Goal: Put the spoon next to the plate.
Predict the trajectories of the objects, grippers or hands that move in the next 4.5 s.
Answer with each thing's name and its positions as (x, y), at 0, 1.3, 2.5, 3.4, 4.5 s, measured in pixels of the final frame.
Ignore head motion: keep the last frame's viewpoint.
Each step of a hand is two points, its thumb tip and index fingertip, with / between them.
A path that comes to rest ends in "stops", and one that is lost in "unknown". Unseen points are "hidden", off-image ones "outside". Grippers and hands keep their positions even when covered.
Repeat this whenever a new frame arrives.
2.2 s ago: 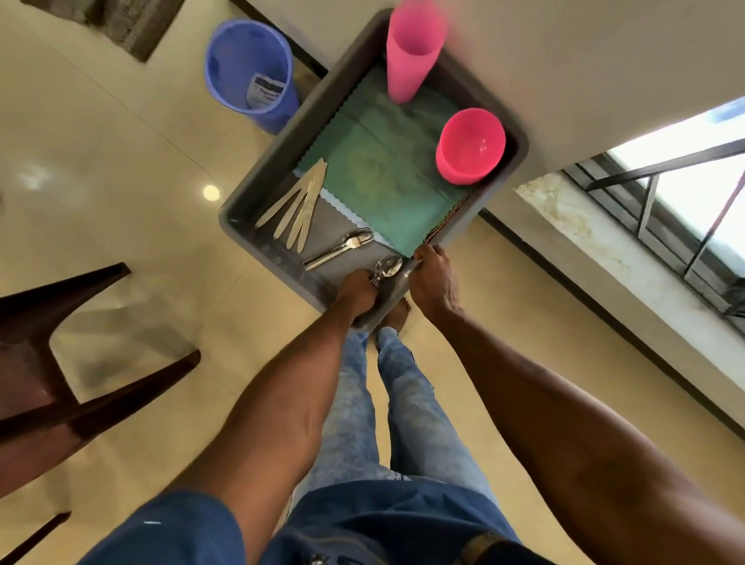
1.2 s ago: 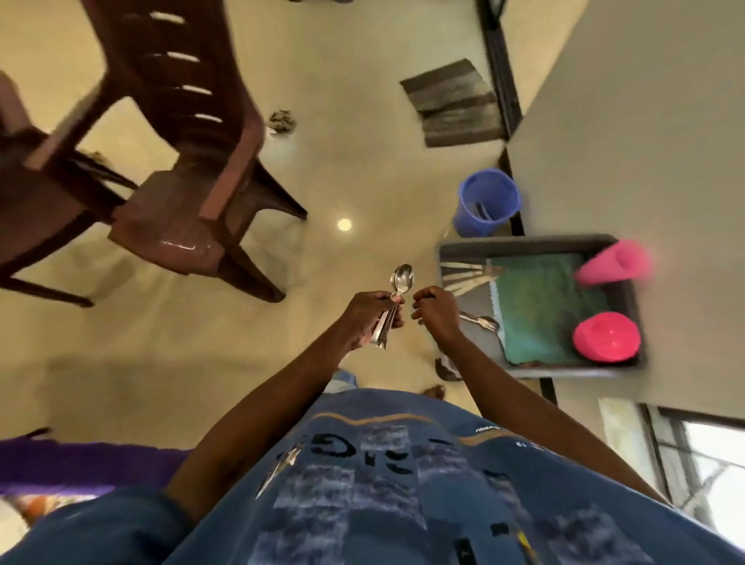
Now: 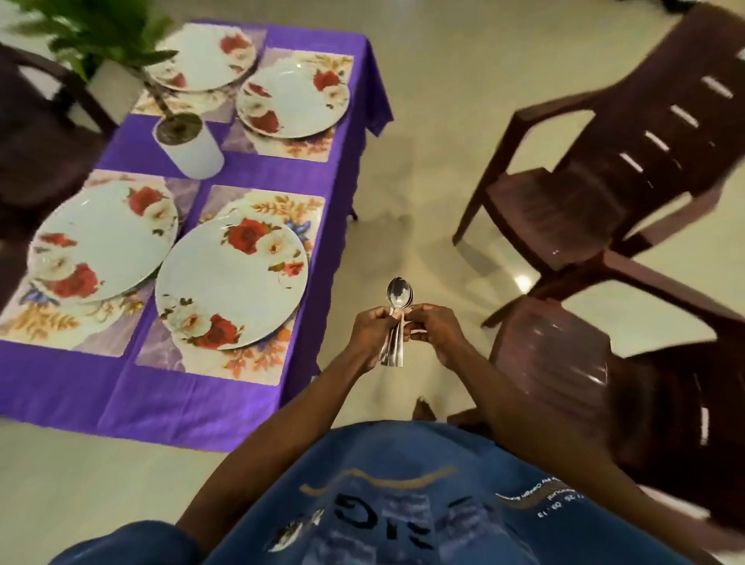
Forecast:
steel spoon: (396, 318) (252, 233) (253, 230) (259, 188) (318, 57)
left hand: (399, 317)/(405, 320) (251, 229)/(262, 234) (252, 227)/(261, 227) (261, 185)/(271, 190) (324, 54)/(325, 58)
right hand: (407, 322)/(403, 317) (259, 203)/(260, 211) (262, 202)/(263, 208) (262, 168)/(266, 172) (332, 49)/(330, 47)

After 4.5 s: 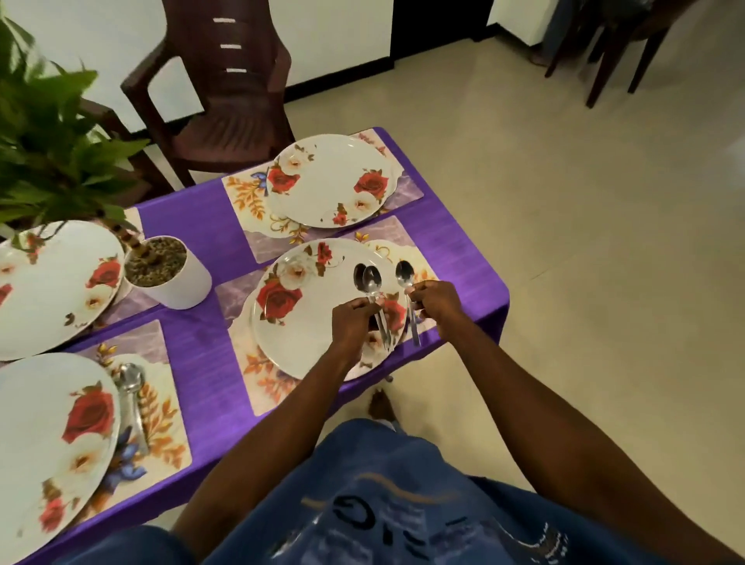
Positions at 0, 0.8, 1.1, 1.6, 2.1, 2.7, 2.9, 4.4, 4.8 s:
steel spoon: (409, 296) (400, 273) stops
steel spoon: (375, 301) (370, 276) (372, 276) (375, 278) (426, 243) (566, 203) (564, 184) (285, 53) (240, 96)
left hand: (383, 304)/(383, 306) (372, 275)/(375, 277) (374, 275)/(378, 277) (375, 275)/(378, 280) (431, 243)/(432, 248) (573, 201)/(571, 204) (570, 182)/(567, 186) (291, 47)/(293, 58) (244, 90)/(246, 95)
right hand: (412, 299)/(410, 296) (407, 263)/(407, 267) (407, 268)/(407, 269) (406, 264)/(409, 270) (437, 235)/(434, 242) (566, 196)/(561, 203) (565, 178)/(565, 183) (273, 45)/(281, 49) (237, 89)/(239, 99)

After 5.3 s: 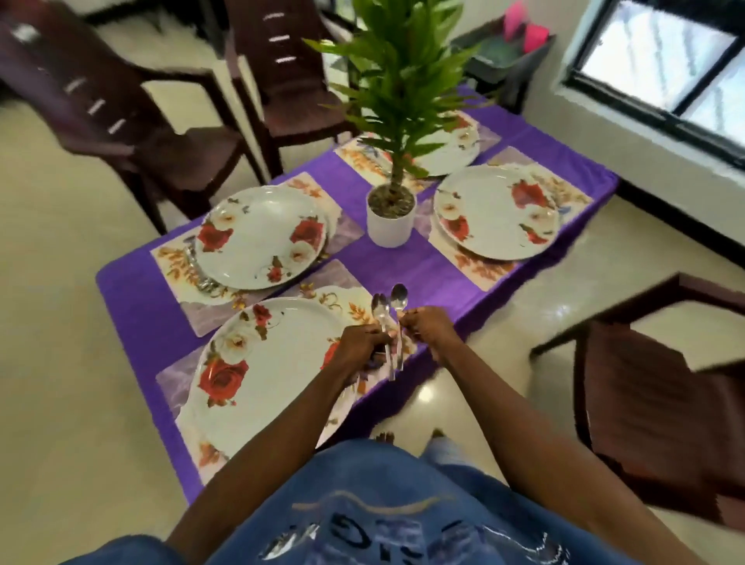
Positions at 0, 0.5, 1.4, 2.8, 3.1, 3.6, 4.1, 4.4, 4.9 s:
steel spoon: (399, 320) (368, 319) (355, 318) stops
steel spoon: (384, 330) (345, 333) (333, 340) (539, 242) (570, 218) (558, 171) (545, 183) stops
left hand: (395, 336)/(391, 345) (359, 334)/(360, 331) (344, 337)/(347, 340) (545, 246)/(543, 246) (577, 218)/(579, 215) (562, 172)/(562, 174) (538, 174)/(537, 177) stops
right hand: (402, 326)/(399, 325) (374, 319)/(373, 321) (357, 313)/(360, 316) (553, 241)/(550, 249) (582, 220)/(576, 222) (568, 178)/(565, 176) (557, 186)/(557, 189) stops

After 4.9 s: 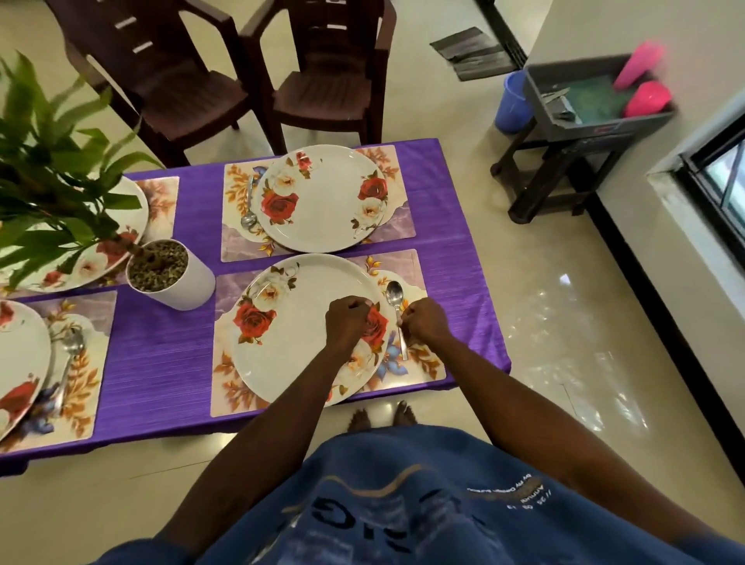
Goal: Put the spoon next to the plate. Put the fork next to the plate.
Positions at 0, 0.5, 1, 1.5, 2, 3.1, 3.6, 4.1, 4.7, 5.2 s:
bunch of steel forks: (562, 115) (562, 115) (562, 115) (562, 115) (562, 115) (562, 115) (563, 112) (564, 112) (588, 43) (520, 23)
left hand: (369, 302)/(373, 308) (385, 294)/(387, 301) (488, 288)/(490, 301) (629, 288)/(623, 293) (608, 189)/(604, 193) (584, 77)/(580, 83) (555, 115)/(557, 110) (556, 114)/(558, 110) (587, 48)/(592, 45) (520, 31)/(524, 25)
right hand: (401, 322)/(406, 327) (421, 314)/(418, 324) (522, 290)/(516, 301) (672, 302)/(661, 306) (658, 198)/(649, 204) (617, 85)/(612, 89) (592, 102)/(588, 107) (594, 104)/(589, 109) (605, 51)/(600, 54) (533, 38)/(532, 45)

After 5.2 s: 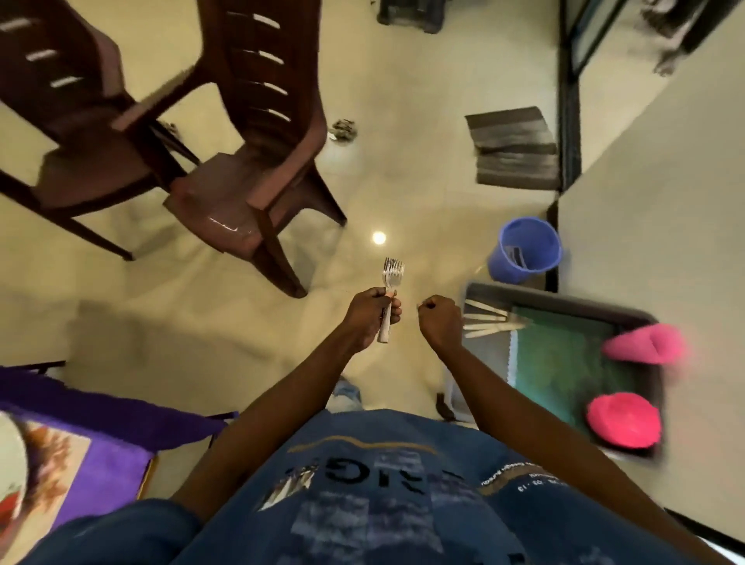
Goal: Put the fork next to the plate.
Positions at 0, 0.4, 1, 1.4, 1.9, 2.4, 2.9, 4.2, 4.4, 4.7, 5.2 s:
bunch of steel forks: (389, 297) (236, 252) (32, 306) outside outside outside (14, 494) (67, 524) (64, 521) (34, 515) outside
steel fork: hidden hidden hidden hidden hidden hidden (15, 498) (38, 528) (36, 527) (43, 519) (43, 519)
left hand: (392, 302)/(396, 299) (243, 254)/(246, 251) (43, 304)/(37, 298) outside outside outside outside/(19, 484) (44, 531)/(65, 528) (43, 528)/(65, 524) (20, 516)/(29, 512) outside
right hand: (423, 309)/(420, 317) (282, 254)/(282, 261) (87, 279)/(95, 285) (16, 311)/(24, 315) outside outside (10, 463)/(23, 459) (31, 512)/(31, 508) (29, 509)/(30, 507) outside outside

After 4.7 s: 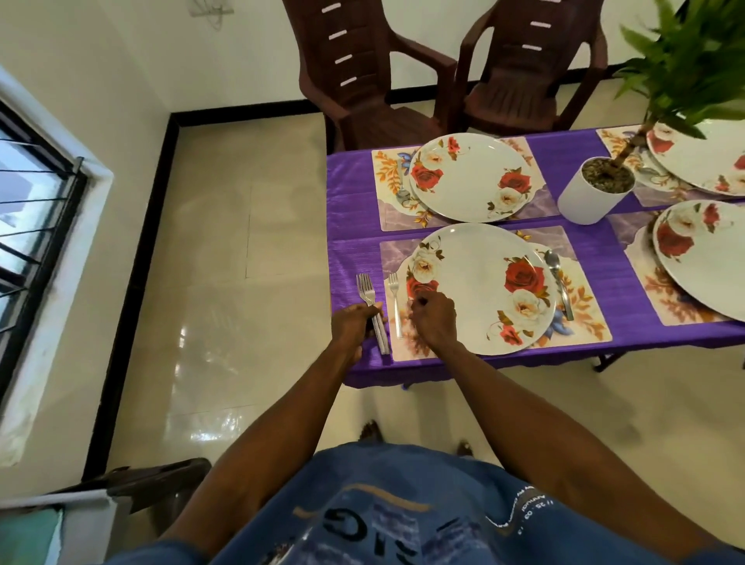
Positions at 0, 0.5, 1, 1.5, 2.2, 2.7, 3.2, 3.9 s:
bunch of steel forks: (372, 311) (536, 318) (658, 309) (644, 266) (627, 270) (627, 269) (630, 262) outside
steel fork: hidden hidden hidden (693, 265) (678, 263) (681, 258) (680, 257) (717, 265)
left hand: (380, 308)/(380, 311) (535, 325)/(544, 322) (667, 314)/(662, 314) (654, 269)/(652, 270) (635, 267)/(631, 271) (638, 267)/(630, 272) (637, 262)/(635, 264) outside
right hand: (419, 300)/(415, 302) (567, 324)/(557, 328) (677, 331)/(669, 331) (675, 280)/(670, 281) (668, 275)/(666, 278) (667, 277)/(666, 278) (664, 279)/(663, 278) outside

